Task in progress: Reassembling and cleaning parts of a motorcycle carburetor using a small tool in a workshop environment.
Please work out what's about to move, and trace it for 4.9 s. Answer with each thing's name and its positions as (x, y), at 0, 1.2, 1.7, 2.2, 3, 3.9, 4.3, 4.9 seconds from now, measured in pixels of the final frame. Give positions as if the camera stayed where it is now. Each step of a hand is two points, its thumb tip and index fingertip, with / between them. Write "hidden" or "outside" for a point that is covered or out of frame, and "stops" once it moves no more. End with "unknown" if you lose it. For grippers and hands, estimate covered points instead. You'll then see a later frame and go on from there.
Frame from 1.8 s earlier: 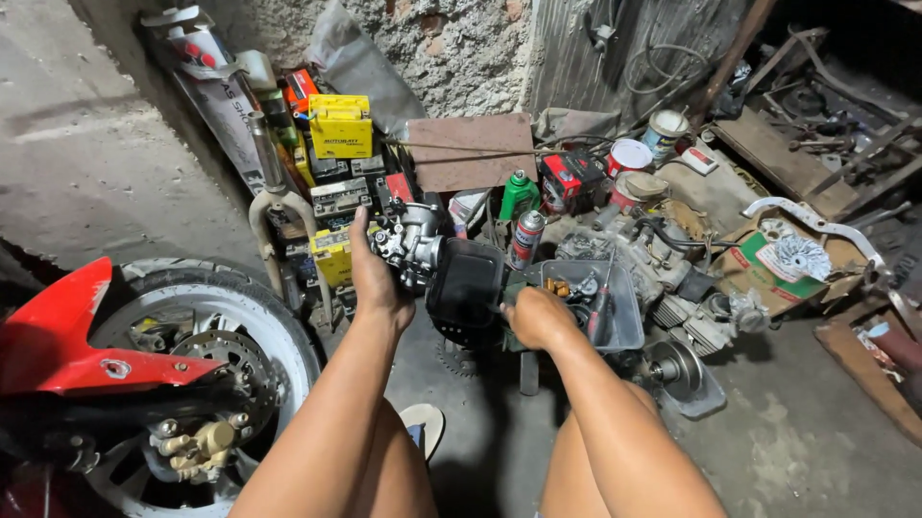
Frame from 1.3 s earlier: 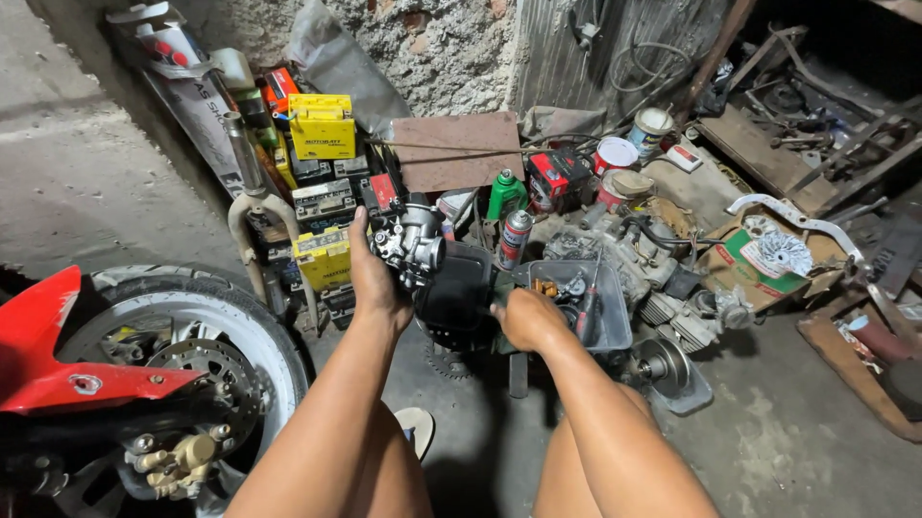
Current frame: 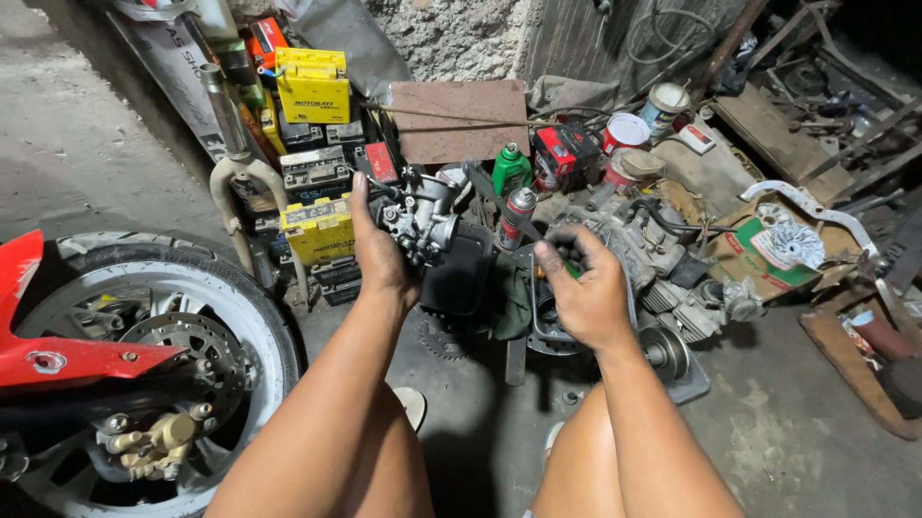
green-handled metal file: (533, 233) (501, 240) (490, 247) (482, 247) (478, 245) (482, 257) (469, 246) (472, 243)
left hand: (352, 163)/(404, 167) (366, 165)/(395, 174) (369, 158)/(390, 157) (360, 172)/(368, 163) (368, 173)/(376, 166) (356, 177)/(369, 171) (361, 179)/(366, 173) (383, 177)/(394, 183)
right hand: (541, 243)/(542, 240) (530, 262)/(528, 257) (513, 264)/(507, 259) (510, 269)/(504, 264) (506, 268)/(498, 267) (495, 269)/(488, 273) (484, 266)/(481, 268) (492, 268)/(485, 265)

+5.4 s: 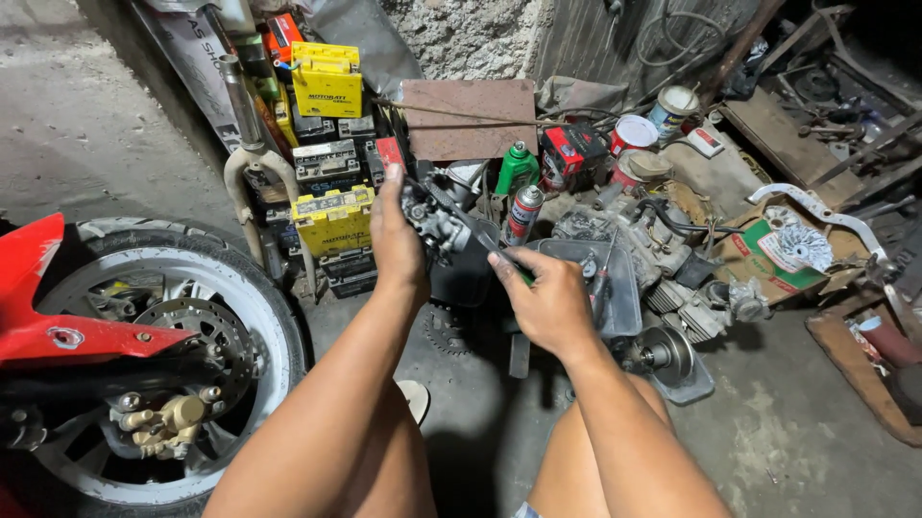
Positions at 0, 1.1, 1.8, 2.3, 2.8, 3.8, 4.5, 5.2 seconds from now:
silver motorcycle carburetor: (434, 222) (426, 218) (424, 217) (426, 219) (422, 217) (462, 213) (463, 208) (442, 218)
left hand: (393, 167)/(403, 177) (371, 165)/(381, 167) (372, 144)/(405, 158) (372, 154)/(397, 171) (365, 164)/(378, 172) (425, 149)/(437, 167) (426, 142)/(430, 164) (390, 165)/(407, 177)

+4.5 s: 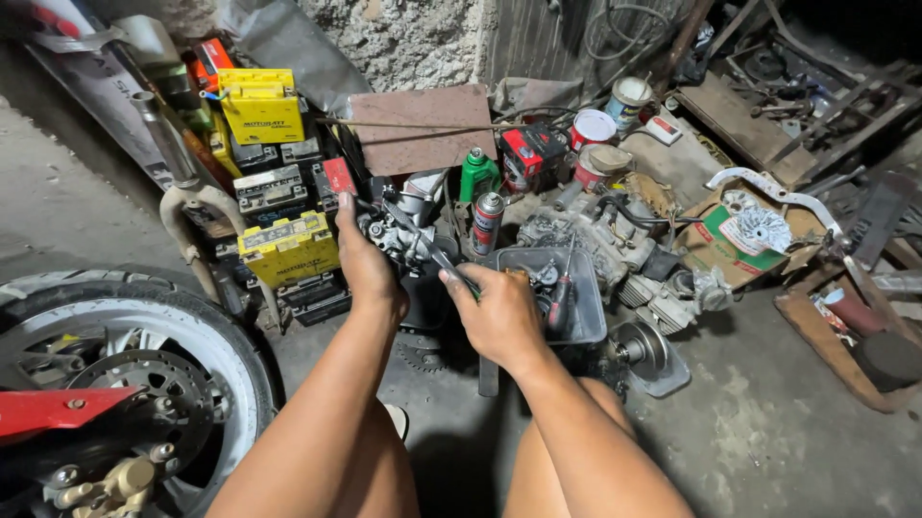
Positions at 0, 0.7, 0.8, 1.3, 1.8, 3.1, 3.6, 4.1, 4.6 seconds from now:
silver motorcycle carburetor: (401, 236) (380, 248) (369, 244) (386, 247) (386, 242) (395, 252) (384, 248) stops
green-handled metal file: (435, 252) (424, 262) (429, 276) (436, 270) (447, 275) (433, 263) (441, 284) (430, 269) (429, 271)
left hand: (347, 176)/(365, 191) (312, 202)/(342, 207) (300, 202)/(332, 207) (325, 206)/(348, 213) (334, 185)/(372, 196) (345, 203)/(367, 218) (323, 208)/(345, 217) (315, 186)/(353, 195) (318, 205)/(345, 212)
right hand: (452, 280)/(447, 277) (443, 293)/(438, 287) (441, 300)/(437, 293) (459, 297)/(452, 290) (462, 294)/(457, 289) (452, 289)/(447, 283) (453, 304)/(450, 300) (450, 290)/(444, 289) (444, 292)/(442, 289)

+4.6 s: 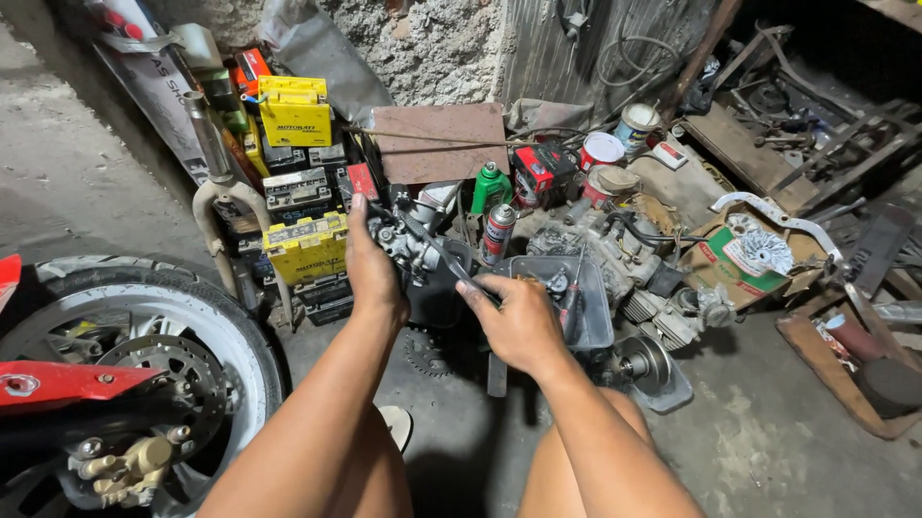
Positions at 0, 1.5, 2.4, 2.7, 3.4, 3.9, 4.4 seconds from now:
silver motorcycle carburetor: (409, 242) (408, 240) (405, 235) (404, 238) (404, 239) (385, 234) (383, 232)
left hand: (357, 194)/(376, 206) (356, 195)/(374, 211) (353, 193)/(362, 203) (352, 197)/(363, 207) (353, 196)/(371, 210) (329, 178)/(348, 183) (327, 184)/(341, 189)

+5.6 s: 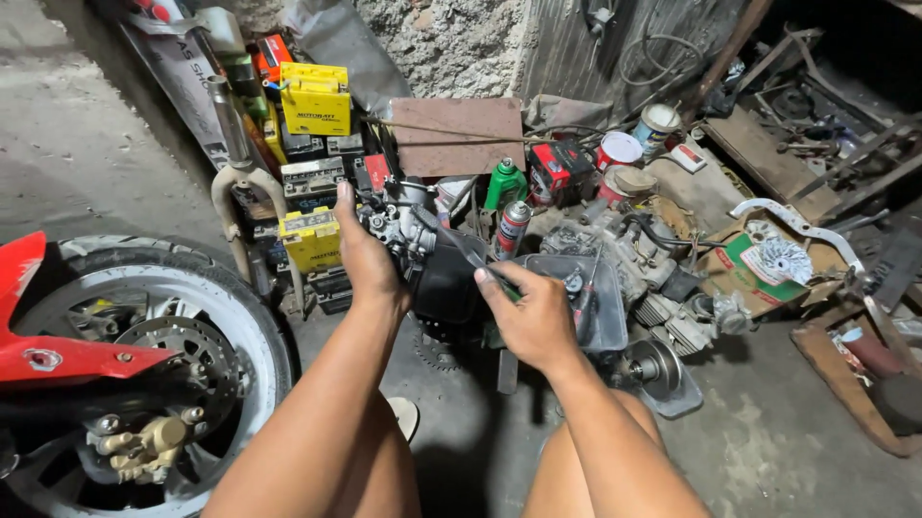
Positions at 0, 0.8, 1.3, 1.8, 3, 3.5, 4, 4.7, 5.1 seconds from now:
green-handled metal file: (471, 258) (467, 256) (467, 265) (460, 269) (460, 260) (457, 270) (456, 275) (456, 270) (452, 266)
left hand: (337, 181)/(355, 187) (346, 186)/(359, 186) (347, 191)/(360, 193) (346, 187)/(358, 188) (339, 187)/(358, 196) (339, 185)/(361, 195) (328, 179)/(361, 183) (349, 180)/(373, 195) (342, 184)/(371, 196)
right hand: (480, 280)/(474, 280) (481, 277)/(476, 278) (475, 285)/(469, 283) (471, 287)/(467, 289) (473, 286)/(466, 287) (470, 291)/(462, 294) (469, 292)/(461, 293) (464, 284)/(456, 286) (463, 280)/(456, 285)

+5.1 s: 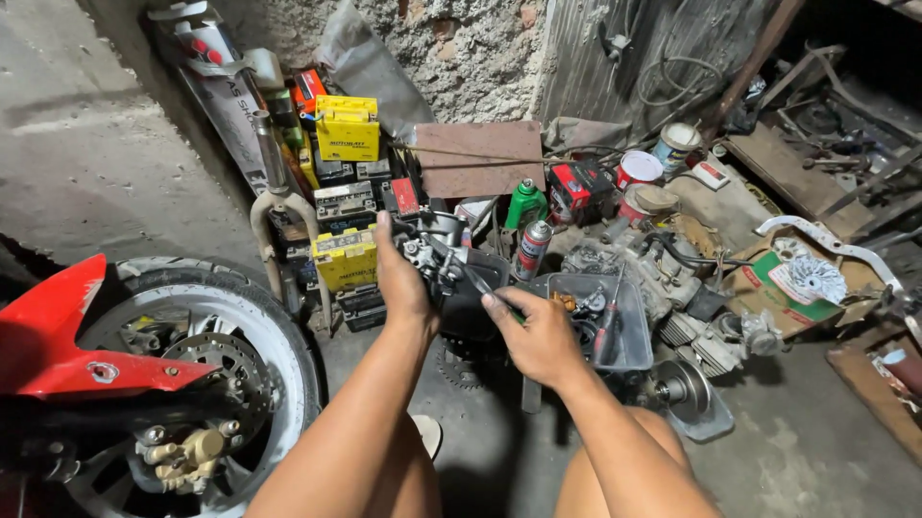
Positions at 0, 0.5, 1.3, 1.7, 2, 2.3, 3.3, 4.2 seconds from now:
green-handled metal file: (478, 283) (484, 276) (476, 272) (484, 275) (504, 280) (515, 277) (490, 267) (505, 268)
left hand: (377, 207)/(401, 217) (392, 198)/(421, 209) (378, 192)/(420, 200) (380, 195)/(415, 205) (383, 194)/(415, 198) (397, 198)/(421, 202) stops
right hand: (490, 297)/(482, 302) (496, 291)/(488, 297) (487, 286)/(480, 288) (494, 284)/(487, 285) (514, 291)/(507, 291) (524, 291)/(517, 292) (503, 287)/(496, 289) (517, 282)/(518, 277)

